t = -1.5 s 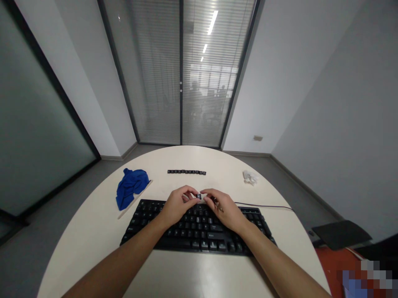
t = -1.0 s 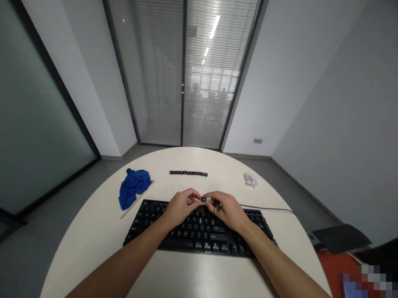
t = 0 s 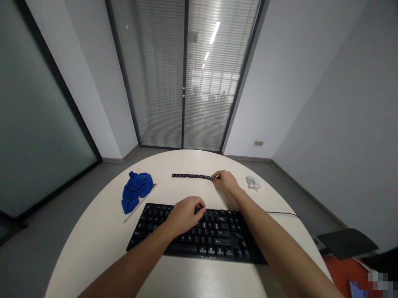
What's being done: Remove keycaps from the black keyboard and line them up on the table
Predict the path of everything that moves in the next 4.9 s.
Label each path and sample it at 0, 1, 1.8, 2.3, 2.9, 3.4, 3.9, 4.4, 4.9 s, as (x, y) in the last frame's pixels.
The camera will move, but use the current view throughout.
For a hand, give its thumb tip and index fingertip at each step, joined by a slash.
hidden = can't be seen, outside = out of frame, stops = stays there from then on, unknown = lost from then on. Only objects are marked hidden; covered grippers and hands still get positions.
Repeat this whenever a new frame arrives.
black keycap puller with wire prongs: (217, 175) (228, 182) (236, 195) (235, 197) (230, 205) (233, 195) (225, 202) stops
black keycap: hidden hidden hidden (226, 212) (225, 212) (224, 208) (211, 207) (208, 208) (210, 211)
left hand: (203, 209)/(205, 209) (208, 216)/(209, 211) (209, 215)/(209, 212) (209, 215)/(209, 212) (209, 215)/(210, 212) (209, 215)/(210, 212) (209, 210)/(206, 209) (207, 212)/(207, 207) (210, 215)/(214, 214)
right hand: (215, 181)/(213, 177) (224, 176)/(219, 183) (222, 195)/(224, 195) (225, 197)/(227, 205) (221, 208)/(220, 212) (224, 196)/(222, 207) (214, 200)/(208, 198) (213, 203)/(207, 202) (213, 201)/(209, 203)

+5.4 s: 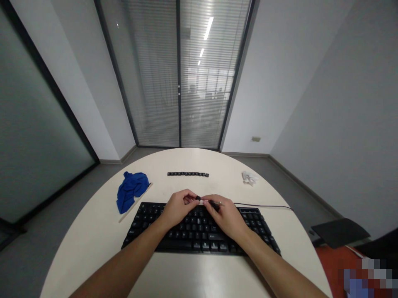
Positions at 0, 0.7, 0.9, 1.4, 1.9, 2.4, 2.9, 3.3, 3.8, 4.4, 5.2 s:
black keycap puller with wire prongs: (214, 204) (212, 206) (219, 198) (221, 180) (215, 175) (218, 171) (234, 189) (234, 190) (231, 193) (234, 197) (235, 190)
black keycap: (198, 199) (201, 200) (209, 194) (216, 182) (211, 175) stops
black keycap: hidden hidden hidden hidden hidden hidden hidden (226, 209) (226, 209) (225, 207) (220, 200)
left hand: (199, 201)/(198, 199) (200, 200)/(201, 201) (199, 200)/(200, 202) (198, 203)/(200, 204) stops
right hand: (206, 201)/(199, 199) (206, 204)/(199, 197) (213, 197)/(208, 192) (220, 183)/(216, 181) (214, 177)/(212, 175) (215, 175)/(216, 172) (221, 188)/(227, 198) (225, 185)/(227, 196) (220, 191)/(226, 203) (224, 198)/(226, 208) (223, 189)/(220, 196)

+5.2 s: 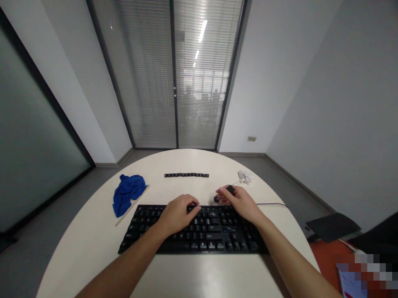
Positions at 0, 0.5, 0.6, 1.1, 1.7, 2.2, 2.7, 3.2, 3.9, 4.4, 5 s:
black keycap puller with wire prongs: (230, 190) (212, 199) (212, 199) (214, 197) (216, 196) (215, 199) (212, 205) (210, 208) (220, 196) (221, 178) (215, 173)
black keycap: (216, 199) (198, 202) (197, 202) (199, 203) (200, 205) (197, 200) (195, 200) (197, 203) (212, 195) (216, 181) (211, 176)
right hand: (219, 188)/(217, 196) (202, 197)/(196, 198) (202, 197)/(195, 198) (203, 196)/(199, 202) (205, 194)/(201, 194) (205, 195)/(201, 200) (200, 204)/(194, 199) (201, 208)/(195, 201) (216, 199)/(212, 194) (219, 182)/(218, 180) (214, 177)/(213, 174)

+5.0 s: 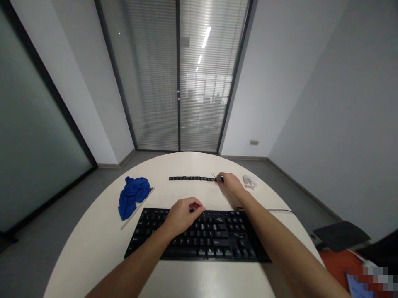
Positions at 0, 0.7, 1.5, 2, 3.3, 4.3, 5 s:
black keycap puller with wire prongs: (220, 177) (231, 173) (241, 196) (242, 196) (241, 192) (223, 203) (224, 202)
black keycap: hidden hidden (236, 214) (236, 214) (228, 203) (207, 208) (208, 208)
left hand: (204, 208)/(203, 209) (208, 221)/(209, 213) (208, 217)/(209, 216) (208, 216)/(209, 216) (207, 214)/(208, 213) (206, 212)/(208, 207) (205, 211)/(210, 207)
right hand: (219, 181)/(218, 178) (221, 172)/(223, 180) (235, 190)/(232, 199) (234, 193)/(232, 203) (231, 192)/(229, 198) (212, 202)/(206, 202) (215, 199)/(209, 201)

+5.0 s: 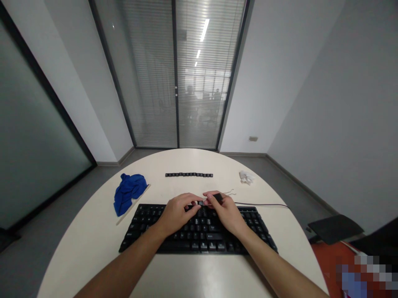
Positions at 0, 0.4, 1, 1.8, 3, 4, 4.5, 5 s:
black keycap puller with wire prongs: (218, 197) (216, 197) (213, 202) (225, 186) (217, 171) (239, 186) (240, 191) (240, 191)
black keycap: (201, 203) (197, 201) (200, 203) (221, 189) (214, 176) stops
left hand: (198, 206)/(203, 202) (199, 205)/(199, 200) (199, 206)/(199, 203) (201, 212)/(199, 211) stops
right hand: (208, 194)/(203, 196) (210, 196)/(204, 198) (203, 203)/(199, 201) (222, 190)/(223, 188) (217, 177)/(217, 174) (227, 186)/(231, 196) (228, 193)/(234, 201) (228, 191)/(235, 201)

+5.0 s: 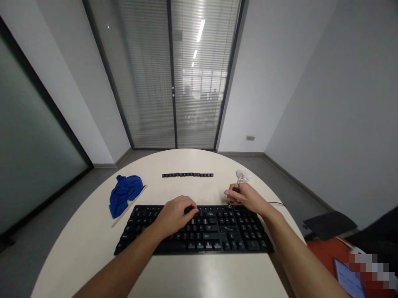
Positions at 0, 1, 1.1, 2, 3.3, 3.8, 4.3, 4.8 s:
black keycap puller with wire prongs: (236, 190) (238, 194) (238, 195) (234, 189) (210, 193) (208, 198) (209, 197) (224, 177)
black keycap: (230, 207) (230, 207) (230, 207) (228, 206) (197, 204) (194, 200) (198, 199) (220, 182)
left hand: (196, 209)/(197, 212) (197, 209)/(196, 212) (197, 209)/(196, 212) (196, 209)/(196, 212) (195, 209)/(198, 205) (192, 203)/(195, 198) (193, 204)/(195, 199) (192, 208)/(195, 206)
right hand: (225, 190)/(231, 199) (228, 201)/(229, 203) (229, 203)/(229, 203) (227, 196)/(230, 204) (202, 192)/(199, 196) (197, 201)/(194, 195) (201, 201)/(199, 199) (221, 183)/(222, 182)

